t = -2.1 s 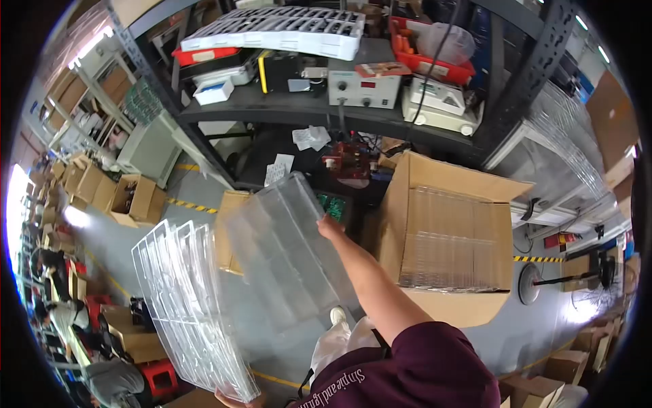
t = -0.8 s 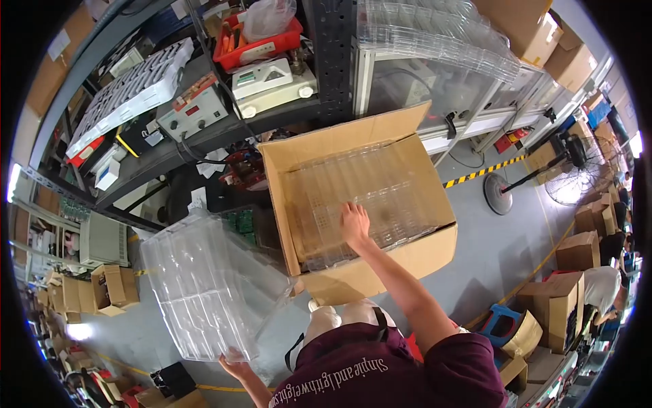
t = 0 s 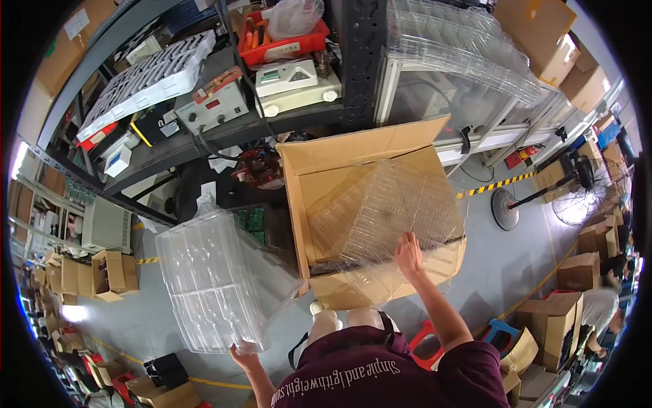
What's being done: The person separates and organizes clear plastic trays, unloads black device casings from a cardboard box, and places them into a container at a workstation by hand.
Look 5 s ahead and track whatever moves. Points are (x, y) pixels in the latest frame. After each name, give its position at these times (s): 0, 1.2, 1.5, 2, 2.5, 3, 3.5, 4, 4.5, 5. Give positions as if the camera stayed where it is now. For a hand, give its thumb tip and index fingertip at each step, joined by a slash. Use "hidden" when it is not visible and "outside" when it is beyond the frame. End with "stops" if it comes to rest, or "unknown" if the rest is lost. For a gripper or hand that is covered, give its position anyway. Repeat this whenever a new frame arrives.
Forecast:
clear ribbed plastic tray: (404, 217) (558, 81) (460, 28) (467, 22) (456, 46) (456, 46) (456, 46) (456, 46) (456, 46) hidden
clear ribbed plastic tray: (362, 235) (362, 235) (362, 235) (362, 235) (362, 235) (362, 235) (384, 233) (456, 218) (547, 76) (460, 27)
right hand: (398, 244)/(402, 238) (595, 113)/(592, 102) (493, 24)/(487, 15) (493, 50)/(487, 41) (482, 57)/(476, 50) (413, 270)/(416, 271) (405, 275)/(400, 278) (479, 278)/(477, 272) (542, 151)/(529, 137) (439, 24)/(431, 31)

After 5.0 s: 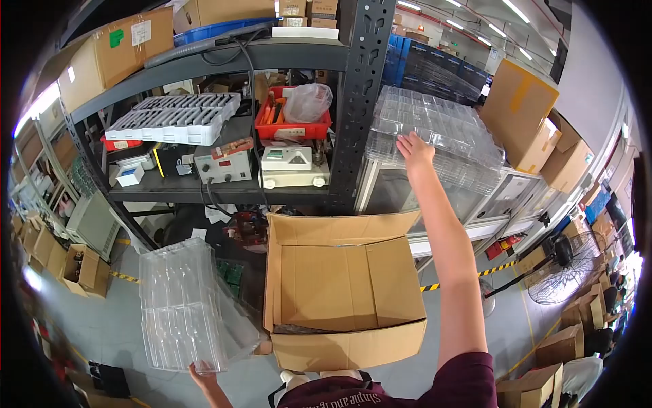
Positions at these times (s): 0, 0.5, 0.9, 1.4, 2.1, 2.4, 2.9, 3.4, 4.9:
stack of clear plastic compartment trays: (180, 306) (180, 307) (179, 307) (121, 328) (137, 388) (134, 348) (188, 321) (188, 321) (190, 311)
stack of clear plastic compartment trays: (234, 321) (234, 321) (234, 321) (191, 318) (208, 311) (209, 311) (198, 315) hidden hidden
clear ribbed plastic tray: (433, 131) (433, 133) (425, 143) (425, 143) (425, 143) (425, 143) (425, 143) (425, 143) hidden
left hand: (189, 363)/(193, 362) (189, 364)/(193, 361) (189, 362)/(194, 358) (150, 402)/(148, 394) outside outside (223, 382)/(218, 384) (129, 327)/(112, 317) (175, 347)/(186, 344)
right hand: (414, 128)/(408, 134) (426, 140)/(427, 134) (423, 151)/(420, 143) (240, 346)/(236, 338) (241, 325)/(244, 320) (241, 329)/(245, 323) (223, 326)/(233, 308) (178, 274)/(181, 255) (236, 298)/(249, 307)

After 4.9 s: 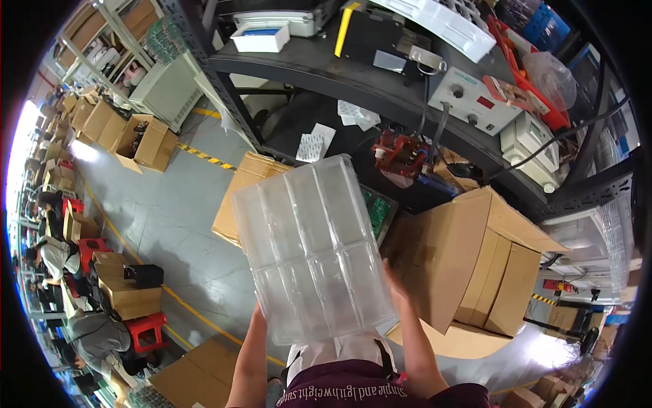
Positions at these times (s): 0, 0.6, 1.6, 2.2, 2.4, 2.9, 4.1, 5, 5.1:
stack of clear plastic compartment trays: (311, 255) (307, 248) (291, 221) (260, 146) (275, 150) (284, 137) (285, 202) (295, 240) (297, 242)
left hand: (264, 285)/(278, 281) (245, 281)/(253, 278) (227, 217)/(242, 212) (220, 188)/(235, 188) (231, 186)/(241, 189) (242, 168)/(248, 162) (240, 260)/(230, 237) (228, 269)/(230, 256) (228, 270)/(228, 257)
right hand: (389, 261)/(386, 266) (406, 275)/(384, 257) (348, 278)/(361, 270) (290, 185)/(304, 186) (287, 191)/(303, 195) (290, 164)/(315, 177) (383, 190)/(389, 183) (395, 310)/(405, 303) (400, 310)/(409, 304)

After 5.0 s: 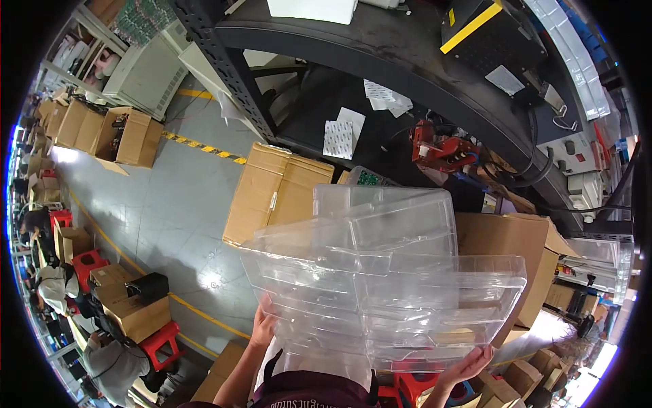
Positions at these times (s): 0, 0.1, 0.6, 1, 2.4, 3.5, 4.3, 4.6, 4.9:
stack of clear plastic compartment trays: (372, 291) (371, 289) (358, 276) (363, 273) (297, 233) (342, 268) (329, 279) (328, 271) (343, 279)
stack of clear plastic compartment trays: (385, 255) (385, 255) (385, 255) hidden (400, 281) (375, 310) (361, 278) (358, 275) (347, 272)
left hand: (275, 314)/(270, 295) (273, 314)/(266, 294) (265, 289)/(259, 273) (262, 256)/(258, 244) (207, 272)/(221, 257) (249, 323)/(253, 286) (275, 340)/(283, 335) (209, 303)/(227, 295) (263, 269)/(273, 261)
right hand: (479, 352)/(485, 343) (478, 347)/(484, 339) (459, 256)/(463, 248) (456, 224)/(454, 226) (434, 313)/(443, 292) (387, 333)/(399, 316) (362, 318)/(380, 308) (365, 323)/(384, 311) (370, 326)/(388, 314)

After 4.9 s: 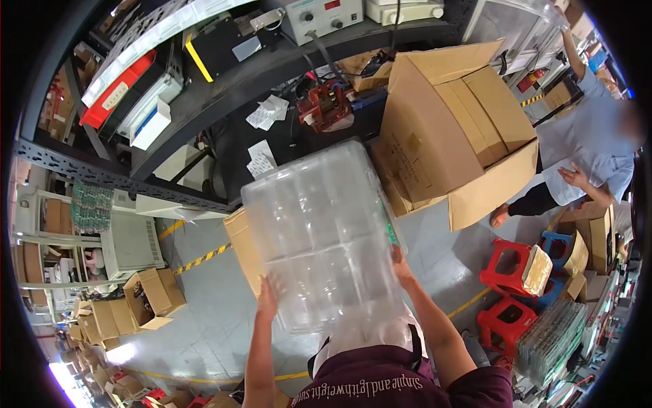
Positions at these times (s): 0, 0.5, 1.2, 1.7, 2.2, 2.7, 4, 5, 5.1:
stack of clear plastic compartment trays: (321, 245) (315, 230) (316, 274) hidden hidden hidden hidden hidden hidden
left hand: (260, 279)/(270, 273) (260, 249)/(271, 242) (269, 235)/(278, 229) (258, 283)/(264, 278) (277, 313)/(278, 312) (297, 325)/(301, 319) (339, 359)/(340, 352) (482, 181)/(477, 170) (471, 174)/(462, 163)
right hand: (381, 262)/(391, 242) (382, 253)/(391, 233) (400, 269)/(403, 257) (402, 339)/(399, 336) outside unknown

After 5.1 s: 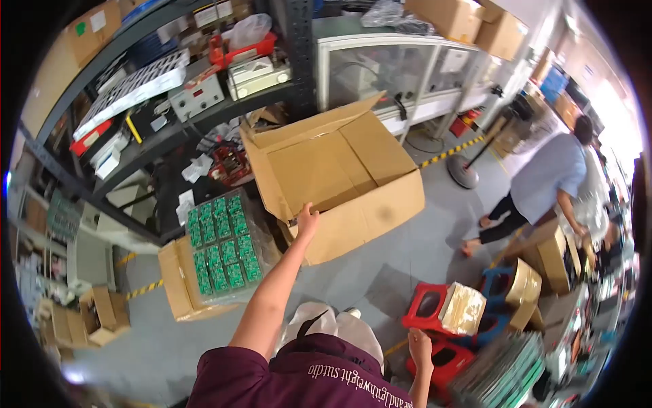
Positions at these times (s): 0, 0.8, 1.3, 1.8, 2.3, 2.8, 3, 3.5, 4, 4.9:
large open cardboard box: (334, 178) (332, 177) (334, 166) (325, 161) stops
creased brown cardboard sheet: (336, 163) (336, 163) (343, 161) (351, 138) (360, 147) (357, 148) (372, 139) (404, 136) (388, 136) (481, 126)
clear plastic film: hidden hidden hidden (301, 183) (301, 183) (302, 163) (332, 152) (346, 150) (330, 193) (475, 130)
left hand: (316, 211)/(310, 202) (298, 212)/(283, 209) (293, 209)/(284, 212) (377, 169)/(366, 160) (342, 171)/(335, 169) (328, 185)/(321, 181) (368, 160)/(362, 156) (378, 146)/(360, 143) (350, 190)/(356, 180) (499, 138)/(492, 145)
right hand: (409, 334)/(410, 331) (411, 235)/(408, 233) (414, 203)/(410, 203) (403, 182)/(396, 180) (381, 177)/(376, 176) (375, 138)/(370, 141) (389, 138)/(386, 139) (441, 128)/(442, 130) (442, 132)/(438, 135) (494, 158)/(490, 155)

